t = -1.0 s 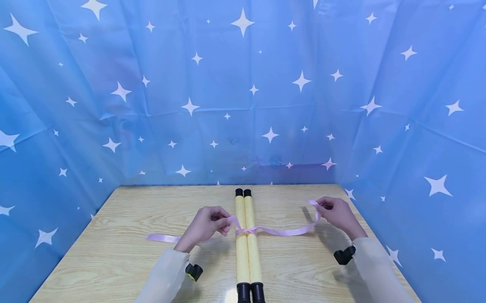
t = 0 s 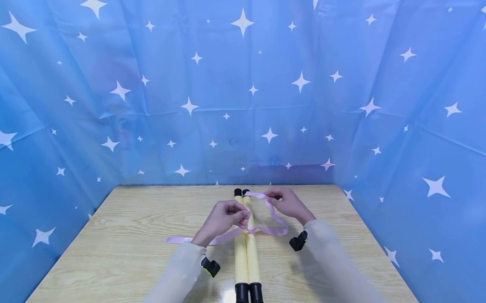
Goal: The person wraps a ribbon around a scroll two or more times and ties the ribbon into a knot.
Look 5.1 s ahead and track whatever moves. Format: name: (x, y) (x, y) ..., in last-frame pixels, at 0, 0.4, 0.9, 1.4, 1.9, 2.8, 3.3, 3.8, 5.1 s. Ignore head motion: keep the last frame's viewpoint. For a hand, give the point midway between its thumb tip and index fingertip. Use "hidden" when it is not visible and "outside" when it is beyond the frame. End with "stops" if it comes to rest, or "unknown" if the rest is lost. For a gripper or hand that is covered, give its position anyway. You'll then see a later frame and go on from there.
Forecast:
left hand: (254, 215) (254, 215) (252, 214) (253, 212) (252, 213) (238, 214) (238, 218) (222, 215) (210, 266)
right hand: (271, 198) (258, 201) (260, 204) (255, 219) (254, 218) (256, 220) (255, 219) (256, 218) (260, 219)

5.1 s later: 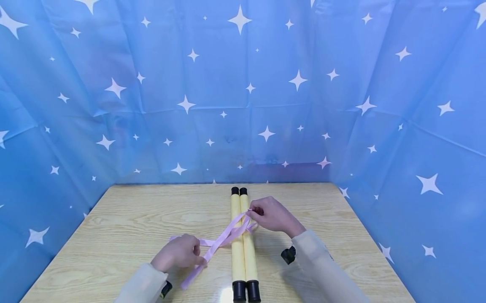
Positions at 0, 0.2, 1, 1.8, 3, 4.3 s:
left hand: (207, 264) (208, 264) (224, 259) (257, 245) (248, 219) (246, 220)
right hand: (257, 217) (256, 217) (256, 217) (253, 217) (251, 217) (252, 243)

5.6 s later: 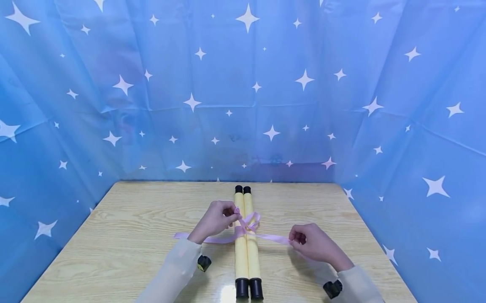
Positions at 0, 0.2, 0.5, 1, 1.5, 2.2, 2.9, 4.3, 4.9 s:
pink satin ribbon: (245, 226) (245, 227) (245, 227) (244, 229) (245, 229) (252, 234) (251, 232) (248, 226) (248, 224)
left hand: (245, 218) (242, 219) (236, 220) (233, 224) (239, 217) (259, 234) (256, 238) (254, 223) (254, 221)
right hand: (297, 244) (304, 247) (308, 252) (309, 259) (296, 235) (265, 217) (255, 220) stops

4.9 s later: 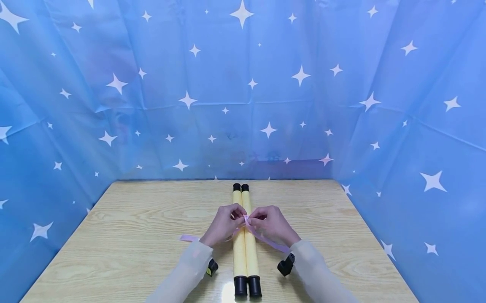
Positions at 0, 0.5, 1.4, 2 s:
left hand: (252, 219) (245, 224) (231, 221) (230, 220)
right hand: (253, 222) (256, 218) (270, 211) (284, 211)

